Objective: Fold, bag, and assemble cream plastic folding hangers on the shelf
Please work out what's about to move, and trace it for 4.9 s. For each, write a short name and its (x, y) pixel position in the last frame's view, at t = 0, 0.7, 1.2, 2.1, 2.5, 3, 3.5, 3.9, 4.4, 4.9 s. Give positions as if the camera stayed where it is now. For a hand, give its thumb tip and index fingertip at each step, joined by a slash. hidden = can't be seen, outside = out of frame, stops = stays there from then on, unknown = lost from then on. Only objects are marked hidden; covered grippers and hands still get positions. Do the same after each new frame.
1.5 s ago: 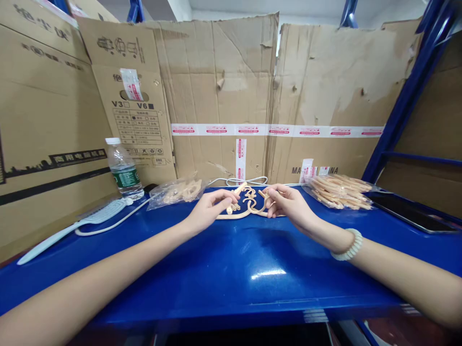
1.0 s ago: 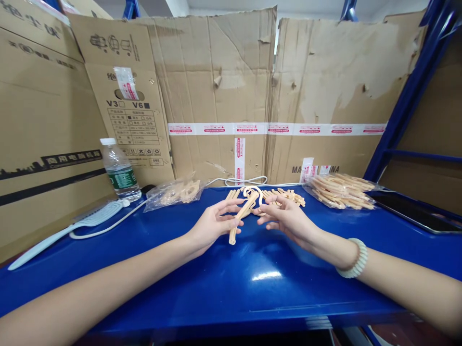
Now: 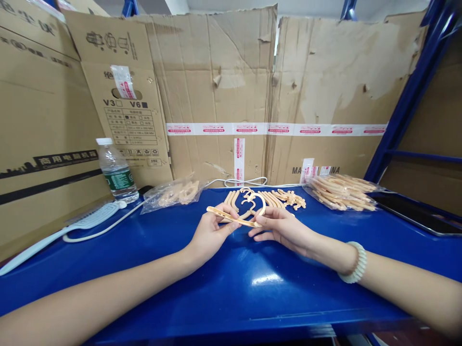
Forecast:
cream plastic hanger hook: (261, 203) (263, 204) (263, 206) (249, 205) (249, 203) (247, 203) (248, 202) (246, 203) (239, 209) (240, 213)
cream plastic hanger arm: (266, 200) (266, 200) (266, 200) (266, 200) (266, 200) (268, 198) (251, 195) (262, 189) (265, 204) (261, 208)
left hand: (243, 222)/(237, 221) (246, 227)/(241, 225) (246, 226)/(237, 222) (249, 229)/(239, 215) (248, 226)/(237, 215) (248, 226)/(236, 215) (248, 226)/(238, 214) (248, 227)/(236, 214) (251, 232)/(236, 218) (251, 238)/(239, 219)
right hand: (252, 218)/(256, 220) (252, 222)/(261, 223) (252, 221)/(259, 222) (259, 207)/(257, 207) (270, 211)/(267, 214) (270, 192)/(268, 194) (267, 200)/(267, 196) (265, 211)/(264, 191) (254, 224)/(252, 213) (252, 229)/(249, 217)

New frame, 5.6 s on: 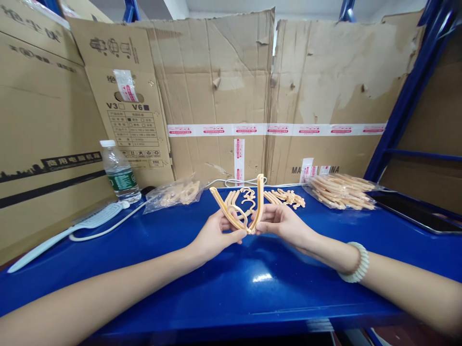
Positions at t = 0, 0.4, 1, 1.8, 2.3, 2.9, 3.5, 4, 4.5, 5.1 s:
cream plastic hanger arm: (227, 213) (227, 212) (218, 197) (233, 218) stops
cream plastic hanger hook: (240, 211) (247, 205) (241, 184) (250, 204) stops
cream plastic hanger arm: (260, 206) (261, 207) (269, 203) (270, 216) (270, 217) (273, 218) stops
left hand: (252, 233)/(240, 220) (251, 230)/(240, 217) (224, 200)/(218, 198) (222, 225)/(218, 221) (221, 226)/(222, 218) (226, 225)/(230, 220) (226, 224)/(231, 221) (225, 224)/(230, 221) (222, 224)/(229, 217) (224, 214)/(225, 211)
right hand: (253, 229)/(251, 221) (250, 232)/(252, 224) (277, 205)/(277, 203) (288, 225)/(289, 221) (289, 223)/(295, 221) (287, 225)/(290, 221) (287, 223)/(291, 220) (287, 223)/(292, 220) (287, 222)/(292, 219) (290, 216)/(292, 216)

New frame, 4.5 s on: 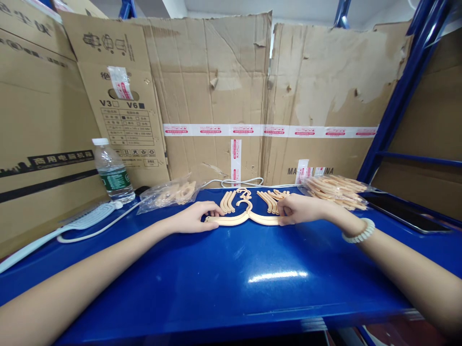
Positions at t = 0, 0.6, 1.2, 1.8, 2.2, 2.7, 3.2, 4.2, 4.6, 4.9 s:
cream plastic hanger arm: (222, 203) (222, 203) (222, 203) (222, 203) (222, 203) (222, 203) (222, 203) (220, 202) (212, 205) (212, 206)
cream plastic hanger hook: hidden hidden hidden (243, 192) (243, 192) (243, 192) (243, 192) (240, 190) (242, 179) (254, 171)
left hand: (218, 225)/(224, 218) (220, 214)/(220, 211) (220, 215)/(220, 213) (216, 209)/(218, 207) (212, 207)/(218, 204) (211, 208)/(221, 207) (211, 210)/(226, 205) (212, 210)/(222, 211) (211, 211)/(219, 213) (214, 210)/(217, 214)
right hand: (282, 223)/(287, 220) (285, 216)/(287, 217) (295, 227)/(285, 219) (293, 228)/(286, 219) (292, 224)/(286, 219) (287, 216)/(289, 220) (287, 214)/(292, 219) (246, 194)/(240, 196) (245, 180)/(243, 182) (255, 169)/(256, 173)

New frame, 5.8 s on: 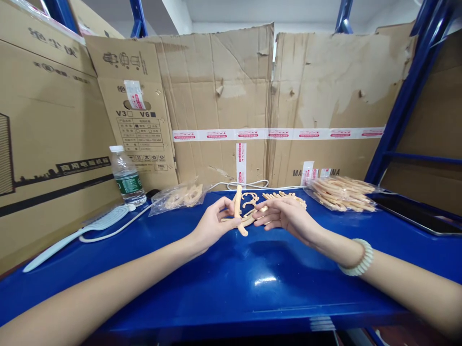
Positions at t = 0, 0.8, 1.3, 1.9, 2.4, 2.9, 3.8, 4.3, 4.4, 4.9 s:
cream plastic hanger arm: (238, 210) (232, 221) (233, 223) (234, 230) (233, 219) (236, 215) (232, 212) (232, 211) (231, 211) (230, 214)
cream plastic hanger hook: (262, 209) (265, 199) (261, 205) (261, 206) (260, 208) (254, 211) (245, 204) (243, 208) (242, 210) (241, 216)
cream plastic hanger arm: (272, 202) (272, 202) (272, 202) (272, 202) (272, 202) (272, 202) (274, 197) (251, 204) (249, 202) (268, 203)
left hand: (246, 221)/(233, 215) (248, 228)/(236, 227) (248, 226)/(237, 230) (249, 232)/(240, 240) (250, 227)/(240, 221) (258, 238)/(247, 229) (253, 227)/(243, 221) (254, 230)/(243, 223) stops
right hand: (265, 205)/(257, 209) (259, 216)/(258, 215) (255, 217)/(255, 222) (254, 223)/(262, 224) (253, 225)/(261, 227) (251, 228)/(249, 231) (274, 193)/(271, 195) (262, 210)/(262, 202) (264, 213)/(262, 199) (259, 220)/(259, 214)

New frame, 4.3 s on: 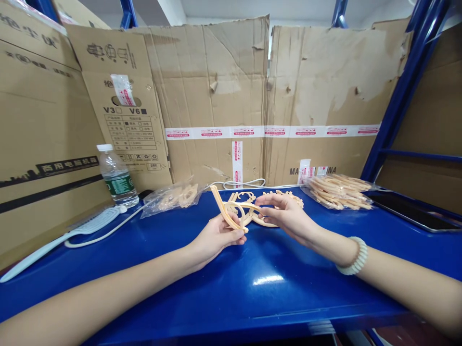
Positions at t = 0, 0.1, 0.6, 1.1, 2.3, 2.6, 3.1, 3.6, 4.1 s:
cream plastic hanger arm: (226, 212) (225, 213) (224, 216) (226, 215) (226, 215) (225, 216) (222, 214) (221, 204) (228, 220)
cream plastic hanger hook: (238, 210) (236, 211) (235, 218) (236, 220) (244, 212) (246, 210) (242, 204) (249, 189) (253, 198)
cream plastic hanger arm: (245, 205) (244, 202) (264, 203) (261, 209) (253, 208) (255, 207) (267, 210) (271, 209) (275, 219)
left hand: (249, 232)/(238, 224) (249, 234)/(238, 224) (250, 236)/(239, 226) (252, 239)/(242, 226) (250, 238)/(244, 220) (250, 236)/(240, 222) (245, 226)/(234, 222) (221, 202)/(217, 200) (219, 220)/(216, 218)
right hand: (258, 211)/(258, 202) (259, 214)/(257, 199) (254, 222)/(254, 215) (249, 232)/(248, 224) (247, 239)/(249, 234) (248, 237)/(250, 228) (255, 228)/(256, 219) (280, 210)/(280, 207) (293, 218)/(289, 216)

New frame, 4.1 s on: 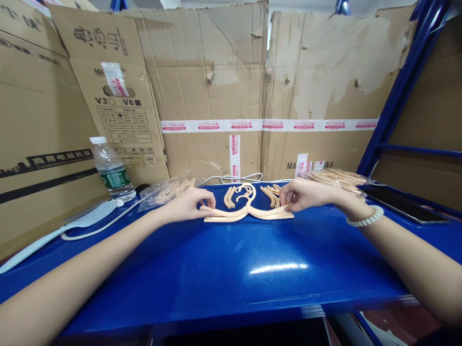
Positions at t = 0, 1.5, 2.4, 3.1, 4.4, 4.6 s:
cream plastic hanger hook: (250, 191) (247, 201) stops
left hand: (216, 213)/(212, 211) (215, 221)/(215, 223) (216, 222)/(212, 221) (218, 223)/(213, 221) (224, 212)/(233, 203) (222, 210)/(231, 202)
right hand: (288, 211)/(285, 208) (292, 222)/(292, 219) (293, 221)/(296, 216) (295, 221)/(296, 216) (273, 197)/(273, 195) (260, 192)/(258, 189)

